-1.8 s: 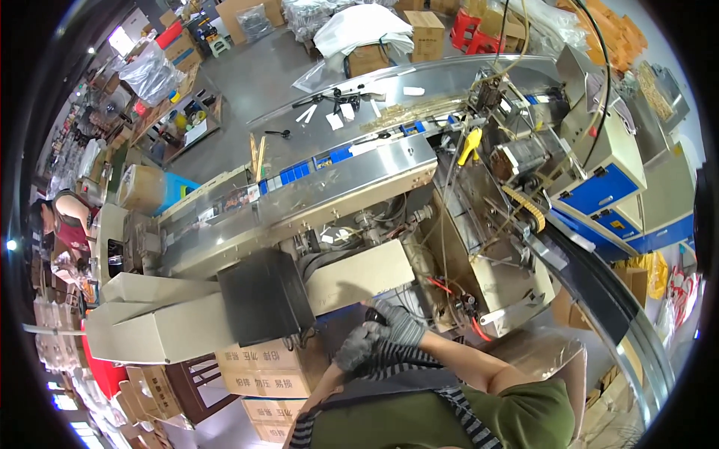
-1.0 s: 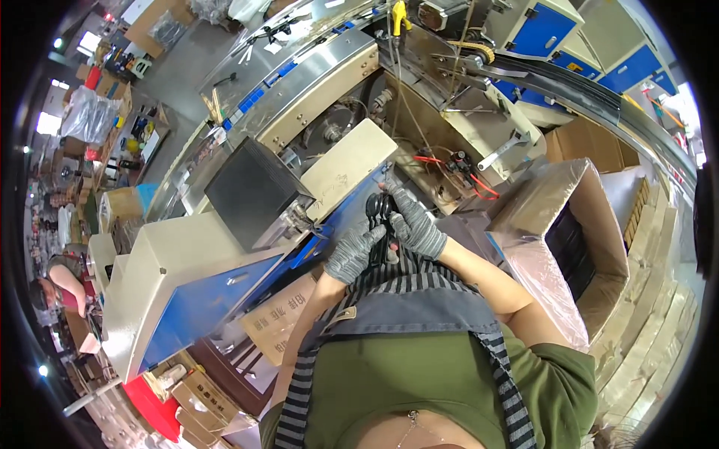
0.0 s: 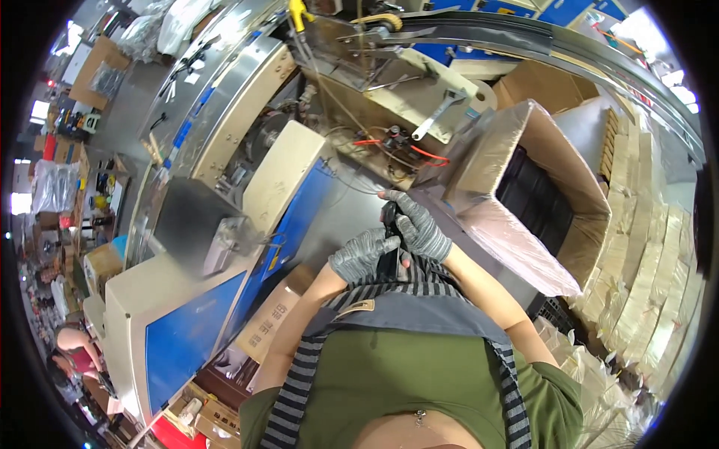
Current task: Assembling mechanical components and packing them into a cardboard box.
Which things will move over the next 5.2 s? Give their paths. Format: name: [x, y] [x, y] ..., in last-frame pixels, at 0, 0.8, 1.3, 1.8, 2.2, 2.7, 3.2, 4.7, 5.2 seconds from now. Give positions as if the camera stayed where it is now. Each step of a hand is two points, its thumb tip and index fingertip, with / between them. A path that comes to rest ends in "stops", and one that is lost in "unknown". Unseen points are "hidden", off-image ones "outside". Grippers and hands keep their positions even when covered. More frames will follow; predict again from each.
bunch of black plastic spoons: [390, 230] [459, 162] [459, 143] [453, 151] [445, 147] [421, 147] [424, 157] [406, 127] [444, 109]
left hand: [398, 241]/[406, 244] [449, 184]/[452, 171] [452, 151]/[453, 167] [460, 169]/[465, 168] [446, 179]/[439, 182] [428, 176]/[426, 186] [422, 176]/[419, 174] [410, 134]/[413, 124] [443, 111]/[446, 104]
right hand: [400, 217]/[388, 190] [467, 164]/[468, 144] [455, 145]/[451, 127] [444, 156]/[449, 129] [440, 163]/[438, 131] [411, 153]/[415, 137] [419, 148]/[420, 141] [418, 144]/[417, 124] [457, 137]/[455, 114]

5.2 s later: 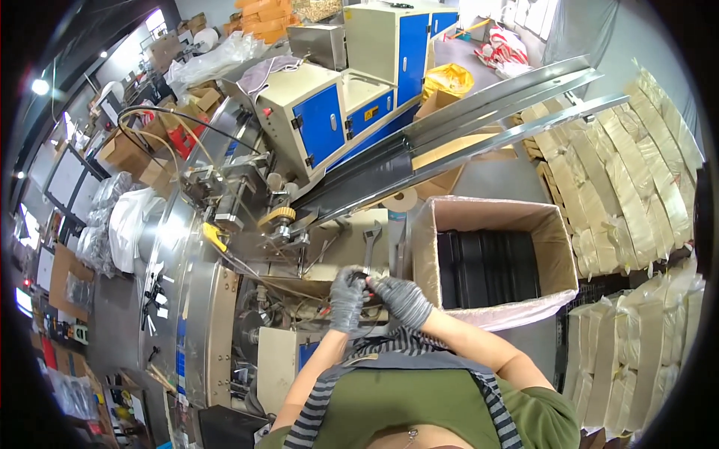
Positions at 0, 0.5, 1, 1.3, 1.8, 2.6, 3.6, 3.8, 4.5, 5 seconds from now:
bunch of black plastic spoons: [361, 280] [366, 216] [403, 166] hidden hidden hidden hidden hidden hidden hidden
bunch of black plastic spoons: [152, 299] [152, 299] [152, 299] [152, 299] [152, 299] [150, 287] [144, 291] [146, 295] [148, 297] [142, 286]
small dark metal weight block: [407, 143] [411, 133] [423, 141] [407, 148] hidden hidden hidden hidden hidden hidden
left hand: [361, 280]/[360, 272] [373, 214]/[373, 205] [413, 187]/[414, 169] [405, 189]/[402, 170] [188, 286]/[183, 289] [153, 333]/[150, 331] [159, 298]/[160, 304] [155, 297]/[159, 305] [150, 309]/[147, 307] [152, 296]/[153, 297]
right hand: [382, 294]/[370, 279] [419, 151]/[422, 149] [427, 152]/[429, 152] [423, 143]/[423, 138] [318, 268]/[320, 266] [162, 278]/[164, 273] [154, 275]/[153, 272] [164, 289]/[166, 286] [169, 287]/[168, 288] [162, 278]/[160, 275]

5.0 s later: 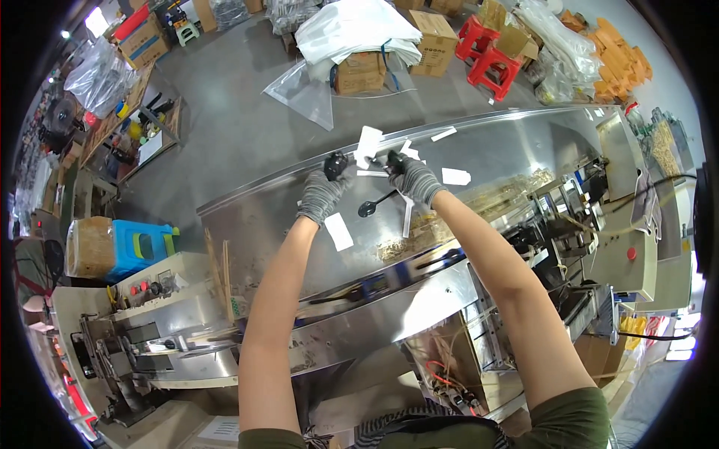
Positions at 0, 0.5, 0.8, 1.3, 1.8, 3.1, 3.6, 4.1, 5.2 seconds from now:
bunch of black plastic spoons: [362, 166] [408, 175] [387, 184] [483, 259] [524, 419] outside outside outside outside
yellow air blow gun: [529, 303] [529, 303] [529, 303] [529, 303] [529, 303] [529, 303] [526, 269] [470, 422] outside
left hand: [346, 178]/[341, 174] [376, 201]/[368, 195] [365, 196]/[354, 204] [486, 272]/[474, 252] [514, 410]/[518, 397] outside outside outside outside
right hand: [388, 179]/[387, 169] [429, 167]/[435, 163] [409, 199]/[409, 190] [475, 273]/[474, 269] [532, 405]/[528, 398] outside [509, 261]/[532, 263] [469, 407]/[465, 390] outside

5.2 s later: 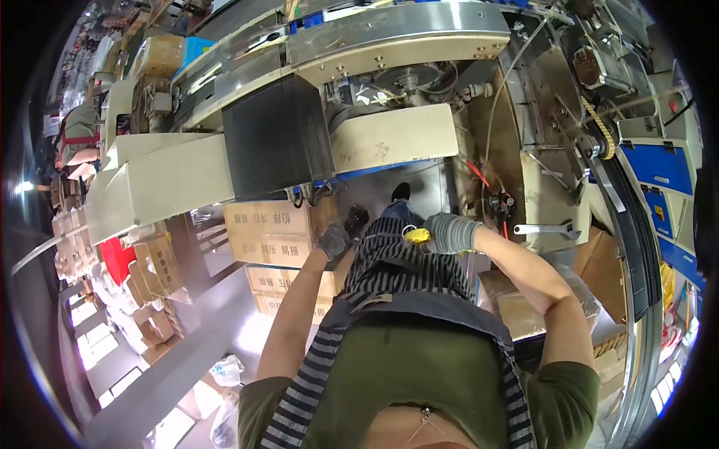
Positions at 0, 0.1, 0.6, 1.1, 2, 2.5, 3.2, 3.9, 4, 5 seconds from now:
bunch of black plastic spoons: [354, 221] [355, 224] [359, 225] [388, 211] [508, 269] [534, 332] [521, 378] [524, 351] [522, 349] [515, 373]
yellow air blow gun: [418, 236] [416, 218] [422, 236] [566, 37] [552, 37] stops
left hand: [356, 232]/[353, 221] [362, 238]/[362, 228] [368, 222]/[374, 206] [388, 227]/[394, 218] [490, 284]/[493, 278] [526, 349]/[524, 339] [517, 386]/[515, 379] [508, 341]/[516, 336] [504, 342]/[511, 338] [505, 379]/[512, 374]
right hand: [419, 239]/[429, 228] [415, 237]/[425, 227] [438, 240]/[439, 228] [544, 28]/[565, 35] [509, 289]/[519, 284] [548, 369]/[552, 365] [545, 380]/[549, 375] [532, 358]/[539, 355] [530, 356]/[535, 353] [519, 370]/[524, 368]

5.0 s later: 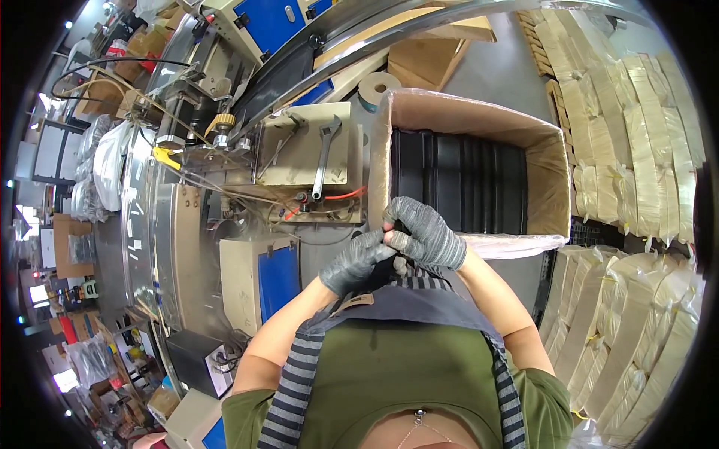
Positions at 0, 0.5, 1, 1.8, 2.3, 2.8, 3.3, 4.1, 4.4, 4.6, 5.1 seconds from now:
bunch of black plastic spoons: [393, 241] [351, 166] [295, 47] hidden hidden hidden hidden hidden hidden hidden hidden
small dark metal weight block: [316, 40] [316, 40] [323, 27] [328, 32] hidden hidden hidden [313, 25] [323, 22] [329, 20] [342, 17]
stack of nested black plastic spoons: hidden hidden hidden hidden [449, 192] [431, 205] [426, 200] [376, 82] [410, 18] [384, 20] [326, 49]
left hand: [395, 257]/[402, 241] [357, 164]/[347, 147] [297, 53]/[299, 49] [307, 76]/[308, 62] [431, 214]/[433, 202] [431, 245]/[427, 218] [425, 240]/[424, 224] [377, 52]/[346, 47] outside/[364, 10] [382, 10]/[345, 21] [332, 64]/[325, 50]
right hand: [385, 238]/[392, 227] [377, 199]/[361, 176] [335, 52]/[327, 38] [314, 38]/[326, 32] [464, 186]/[465, 167] [431, 208]/[425, 169] [427, 208]/[424, 166] [358, 38]/[341, 44] outside [390, 9]/[392, 6] [352, 18]/[361, 8]

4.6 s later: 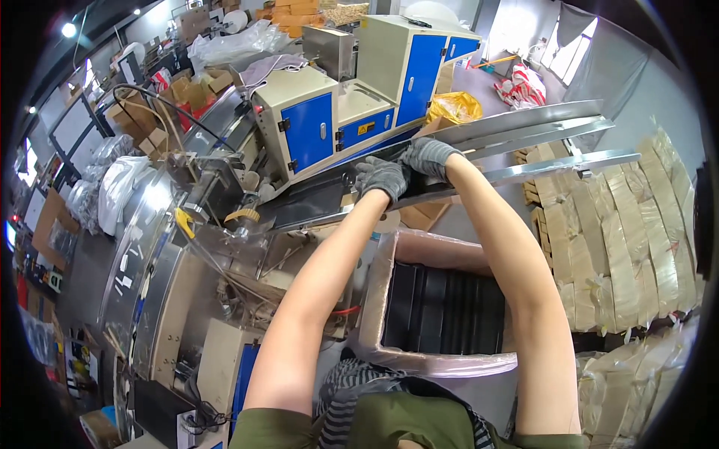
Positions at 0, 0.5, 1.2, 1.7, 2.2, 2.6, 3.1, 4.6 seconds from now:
small dark metal weight block: [367, 171] [374, 166] [377, 167] [380, 168] [381, 159] [383, 152] [384, 143] hidden
stack of nested black plastic spoons: [402, 171] [354, 188] hidden hidden hidden hidden hidden hidden
stack of nested black plastic spoons: hidden hidden [412, 338] [409, 319] [411, 158] [399, 168] hidden hidden
left hand: [403, 161]/[371, 163] [355, 202]/[352, 188] [308, 324]/[293, 314] [388, 322]/[374, 298] [418, 134]/[404, 136] [395, 159]/[388, 160] [376, 195]/[376, 179] [471, 343]/[469, 323]
right hand: [410, 162]/[411, 159] [383, 170]/[390, 162] [414, 352]/[410, 330] [407, 316]/[410, 303] [407, 132]/[412, 126] [395, 166]/[401, 158] [394, 151]/[393, 151] [474, 309]/[469, 279]

